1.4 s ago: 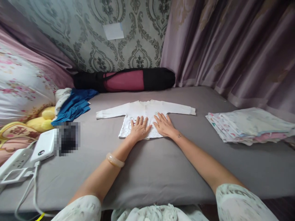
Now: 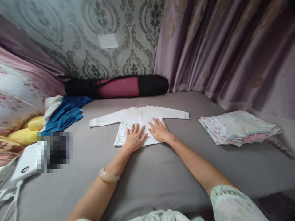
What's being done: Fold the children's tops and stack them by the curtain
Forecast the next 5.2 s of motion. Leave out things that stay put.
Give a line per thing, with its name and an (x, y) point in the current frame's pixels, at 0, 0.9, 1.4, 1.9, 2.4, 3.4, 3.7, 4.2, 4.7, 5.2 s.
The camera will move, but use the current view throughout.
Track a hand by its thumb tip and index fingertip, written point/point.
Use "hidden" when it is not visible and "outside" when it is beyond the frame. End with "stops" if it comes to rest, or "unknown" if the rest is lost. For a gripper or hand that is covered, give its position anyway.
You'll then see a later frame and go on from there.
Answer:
white long-sleeved children's top: (141, 122) (141, 122) (141, 122) (145, 125) (146, 124) (146, 124) (143, 125) stops
left hand: (147, 134)/(144, 126) (147, 134)/(144, 127) (150, 120)/(150, 118) (160, 115)/(157, 109) (163, 117)/(159, 109) unknown
right hand: (149, 129)/(149, 122) (157, 114)/(157, 116) (184, 112)/(185, 110) (183, 113)/(185, 113) (186, 106)/(186, 107) (161, 95)/(162, 94) (151, 101)/(152, 100) (141, 108)/(141, 110) (160, 110)/(159, 109) (157, 112)/(157, 108)

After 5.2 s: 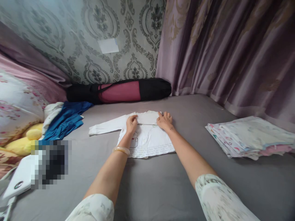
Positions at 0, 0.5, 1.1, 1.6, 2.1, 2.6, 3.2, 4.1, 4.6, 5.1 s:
left hand: (135, 119)/(138, 116) (137, 117)/(138, 115) (145, 121)/(146, 115) (144, 121)/(143, 115) (145, 121)/(140, 115) (142, 120)/(139, 114) (130, 115)/(131, 111) unknown
right hand: (159, 118)/(159, 113) (158, 117)/(159, 112) (147, 122)/(145, 116) (149, 120)/(152, 114) (152, 119)/(158, 113) (151, 118)/(155, 113) (138, 122)/(138, 116) (138, 122)/(138, 117) (136, 120)/(137, 117) (122, 122)/(124, 118)

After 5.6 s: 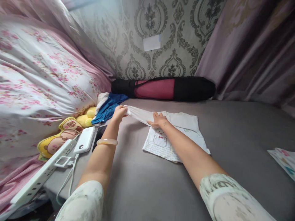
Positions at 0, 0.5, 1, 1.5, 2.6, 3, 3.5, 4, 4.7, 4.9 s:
left hand: (129, 109)/(128, 109) (146, 102)/(146, 103) (170, 109)/(171, 111) (153, 116)/(155, 111) (165, 120)/(164, 115) (165, 121)/(164, 115) (170, 123)/(166, 116) (169, 122)/(163, 115) (152, 126)/(147, 118) (148, 134)/(144, 128)
right hand: (147, 122)/(153, 114) (153, 113)/(155, 109) (186, 112)/(177, 112) (179, 116)/(178, 115) (167, 122)/(165, 116) (167, 122)/(165, 116) (172, 122)/(172, 117) (179, 121)/(182, 116) (198, 132)/(196, 125) (207, 146)/(202, 140)

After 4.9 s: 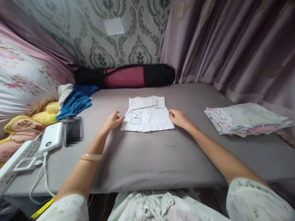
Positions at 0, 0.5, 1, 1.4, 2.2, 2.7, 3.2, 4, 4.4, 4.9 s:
white long-sleeved children's top: (147, 115) (148, 115) (148, 115) (148, 115) (147, 105) stops
left hand: (124, 117)/(120, 113) (128, 125)/(122, 119) (128, 126)/(128, 124) (125, 125)/(128, 123) (129, 102)/(130, 102) (130, 100)/(131, 99) (130, 101)/(129, 101) (129, 98)/(128, 100) (130, 98)/(127, 98) (146, 103)/(145, 99)
right hand: (170, 116)/(168, 113) (170, 126)/(168, 120) (172, 128)/(167, 125) (171, 122)/(168, 121) (164, 99)/(163, 99) (163, 96)/(161, 95) (163, 99)/(163, 98) (165, 97)/(166, 98) (165, 97)/(167, 97) (147, 103)/(145, 98)

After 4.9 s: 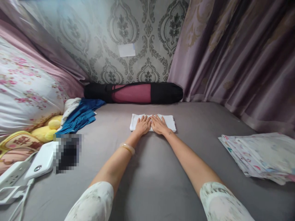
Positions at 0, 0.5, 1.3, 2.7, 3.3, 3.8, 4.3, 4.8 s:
left hand: (151, 122)/(150, 117) (146, 121)/(143, 116) (143, 120)/(140, 114) (152, 122)/(152, 118) (147, 121)/(146, 118) (136, 124)/(135, 119) (125, 119)/(126, 116) (121, 118)/(123, 119)
right hand: (152, 122)/(150, 117) (157, 121)/(158, 116) (161, 119)/(163, 114) (154, 122)/(153, 117) (150, 121)/(149, 117) (146, 121)/(147, 117) (142, 121)/(143, 117) (137, 121)/(139, 117)

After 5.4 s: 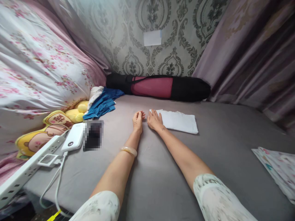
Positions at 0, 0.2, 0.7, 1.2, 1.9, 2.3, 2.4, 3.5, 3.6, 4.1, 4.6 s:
left hand: (140, 111)/(142, 112) (141, 111)/(142, 112) (142, 112)/(143, 113) (142, 112)/(142, 113) (143, 112)/(142, 113) (144, 113)/(143, 113) (144, 113)/(143, 113) (173, 119)/(173, 114) (173, 119)/(172, 114) (162, 114)/(162, 111) (156, 113)/(157, 112)
right hand: (148, 116)/(149, 111) (148, 115)/(149, 111) (158, 116)/(160, 112) (168, 117)/(168, 113) (181, 118)/(184, 115) (187, 117)/(190, 114) (187, 118)/(191, 115) (175, 119)/(174, 113) (175, 119)/(173, 114) (185, 118)/(185, 114) (189, 117)/(186, 114)

